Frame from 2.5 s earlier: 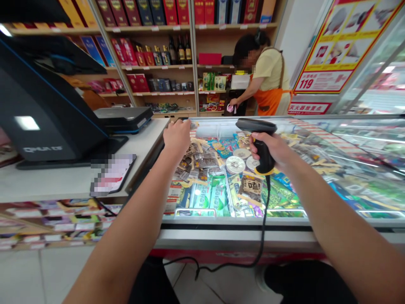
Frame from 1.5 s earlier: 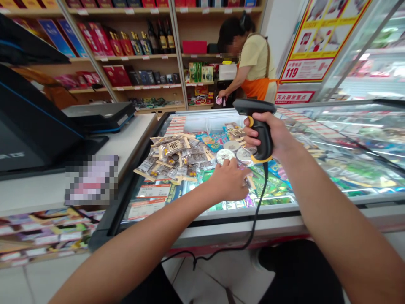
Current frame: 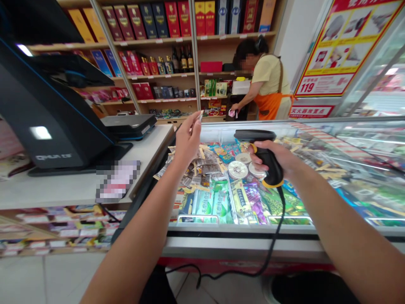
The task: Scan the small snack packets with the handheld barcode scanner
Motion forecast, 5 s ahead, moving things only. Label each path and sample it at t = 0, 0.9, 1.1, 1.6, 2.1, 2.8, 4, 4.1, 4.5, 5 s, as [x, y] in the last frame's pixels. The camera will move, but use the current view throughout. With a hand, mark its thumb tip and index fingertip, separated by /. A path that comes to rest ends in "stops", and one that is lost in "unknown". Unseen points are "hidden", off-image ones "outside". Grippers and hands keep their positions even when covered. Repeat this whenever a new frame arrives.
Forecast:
black and yellow barcode scanner: [265, 154] [319, 126] [325, 125] [317, 132] [281, 156] [284, 148] [289, 167] [290, 167] [292, 163] [296, 147]
small tan-edged snack packet: hidden [284, 163] [284, 163] [268, 153] [227, 145] [228, 159] hidden hidden hidden hidden
small tan-edged snack packet: hidden hidden hidden [270, 184] [270, 184] [270, 184] [236, 164] [235, 165] [236, 163] [231, 157]
left hand: [199, 122]/[204, 117] [262, 168]/[256, 156] [283, 178]/[280, 156] [259, 144]/[258, 153] [217, 136]/[218, 145] [228, 165]/[224, 160] [264, 202]/[253, 170] [265, 203]/[253, 170] [269, 200]/[250, 169] [263, 180]/[242, 166]
right hand: [254, 145]/[253, 153] [322, 114]/[312, 120] [327, 117]/[318, 126] [311, 127]/[306, 133] [268, 161]/[275, 162] [273, 148]/[277, 150] [272, 165]/[285, 172] [272, 163]/[285, 171] [276, 160]/[292, 172] [283, 141]/[286, 147]

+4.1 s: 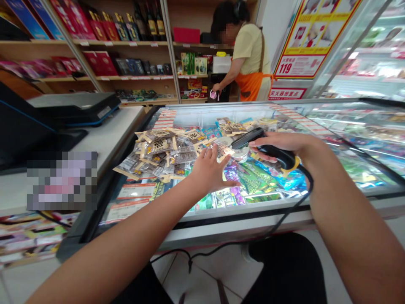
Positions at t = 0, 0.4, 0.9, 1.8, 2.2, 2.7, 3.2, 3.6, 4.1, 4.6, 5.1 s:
black and yellow barcode scanner: [265, 148] [267, 144] [271, 128] [266, 131] [259, 138] [263, 131] [265, 129] [268, 126] [250, 136] [256, 134] [261, 130]
small tan-edged snack packet: [212, 149] [213, 148] [207, 142] [208, 126] [203, 132] [202, 144] hidden hidden hidden hidden hidden
small tan-edged snack packet: hidden hidden hidden hidden hidden hidden [235, 139] [226, 131] [206, 131] [206, 132] [203, 141]
left hand: [241, 186]/[230, 154] [245, 183]/[228, 153] [239, 164]/[219, 151] [199, 115]/[203, 113] [192, 120]/[197, 118] [189, 125]/[195, 124] [228, 151]/[230, 146] [226, 135]/[228, 125] [193, 125]/[197, 123] [194, 125]/[196, 124] [198, 135]/[193, 140]
right hand: [248, 146]/[260, 153] [251, 141]/[266, 153] [259, 121]/[262, 128] [253, 132]/[259, 139] [248, 142]/[255, 146] [251, 126]/[249, 131] [254, 122]/[252, 127] [255, 121]/[255, 126] [243, 147]/[255, 151] unknown

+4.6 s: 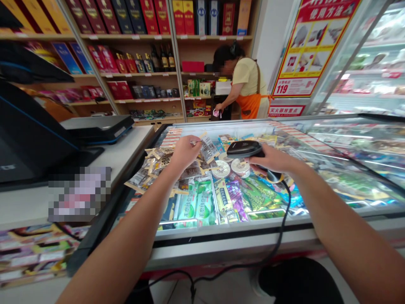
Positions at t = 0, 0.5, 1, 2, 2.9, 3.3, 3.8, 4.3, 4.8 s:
black and yellow barcode scanner: [254, 151] [259, 148] [265, 148] [271, 141] [262, 158] [264, 151] [270, 146] [262, 153] [264, 157]
small tan-edged snack packet: [209, 149] [207, 158] [205, 153] hidden hidden hidden hidden hidden hidden
small tan-edged snack packet: hidden hidden [247, 155] [235, 153] [223, 151] [217, 148] [213, 148] [213, 148] hidden
small tan-edged snack packet: hidden hidden hidden hidden hidden hidden [264, 174] [247, 171] [224, 158]
left hand: [198, 143]/[200, 142] [202, 152]/[197, 156] [252, 174]/[247, 158] [248, 173]/[237, 156] [244, 172]/[227, 155] [242, 172]/[224, 157] [265, 192]/[264, 179] [253, 182]/[242, 171] [234, 165]/[218, 159]

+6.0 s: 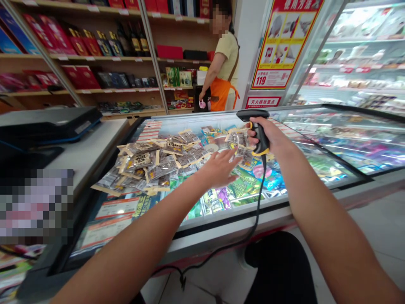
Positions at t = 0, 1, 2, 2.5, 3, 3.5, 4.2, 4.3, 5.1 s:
black and yellow barcode scanner: [257, 128] [243, 148] [241, 149] [241, 150] [237, 149] [235, 140] [234, 142] [234, 142] [244, 143]
small tan-edged snack packet: [240, 155] [217, 157] [218, 156] [220, 158] [220, 157] [211, 143] [202, 135] [202, 135] [197, 141]
left hand: [236, 175]/[237, 157] [250, 189]/[228, 165] [251, 188]/[230, 163] [255, 188]/[233, 166] [253, 186]/[233, 165] [218, 144]/[214, 144] [204, 143]/[204, 140] [204, 143]/[204, 139] [207, 153]/[212, 148]
right hand: [248, 122]/[249, 128] [229, 145]/[236, 151] [226, 148]/[235, 153] [227, 150]/[234, 155] [225, 145]/[229, 150] [225, 133]/[223, 138] [226, 147]/[229, 151] [226, 148]/[229, 151] [235, 138]/[240, 145]

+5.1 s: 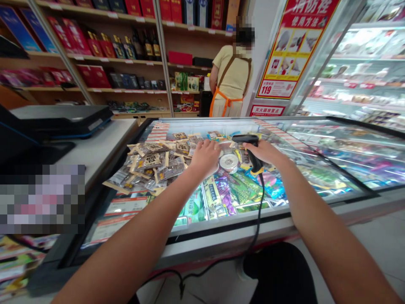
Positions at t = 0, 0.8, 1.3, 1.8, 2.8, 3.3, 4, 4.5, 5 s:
small tan-edged snack packet: hidden [205, 132] [204, 133] [190, 141] hidden hidden hidden hidden hidden
small tan-edged snack packet: hidden hidden hidden hidden [214, 139] [209, 135] [196, 142] hidden hidden
small tan-edged snack packet: hidden hidden hidden hidden hidden hidden [226, 150] [221, 153] [209, 136]
left hand: [215, 157]/[219, 152] [201, 137]/[203, 135] [199, 136]/[201, 133] [188, 143]/[186, 139] [214, 140]/[212, 140] [203, 134]/[203, 131] [226, 158]/[230, 163] [222, 143]/[228, 147] [211, 139]/[212, 137]
right hand: [242, 145]/[247, 152] [237, 150]/[241, 152] [238, 153]/[244, 157] [241, 144]/[245, 149] [238, 151]/[236, 149] [245, 141]/[242, 143] [246, 148]/[253, 155] [236, 148]/[235, 148] [241, 151]/[245, 155]

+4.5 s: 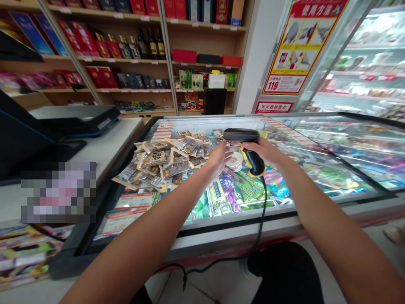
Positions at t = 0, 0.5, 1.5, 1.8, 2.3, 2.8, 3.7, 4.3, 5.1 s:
black and yellow barcode scanner: [248, 148] [254, 147] [270, 143] [268, 144] [266, 131] [261, 138] [268, 138] [264, 143] [263, 147]
small tan-edged snack packet: [225, 150] [212, 134] [198, 142] [198, 148] [194, 150] [194, 150] hidden hidden hidden
small tan-edged snack packet: hidden hidden hidden hidden [244, 145] [221, 140] [205, 120] hidden hidden
small tan-edged snack packet: hidden hidden hidden hidden hidden hidden hidden [233, 149] [212, 143]
left hand: [226, 141]/[231, 145] [215, 137]/[216, 134] [190, 136]/[187, 125] [198, 141]/[186, 130] [246, 149]/[246, 142] [227, 146]/[226, 139] [202, 130]/[203, 120] [234, 147]/[235, 141] [203, 128]/[220, 137]
right hand: [240, 146]/[239, 145] [245, 149]/[249, 153] [264, 137]/[268, 144] [261, 139]/[265, 145] [265, 124]/[249, 129] [255, 135]/[253, 138] [261, 132]/[263, 139] [257, 140]/[259, 145] [258, 144]/[254, 148]

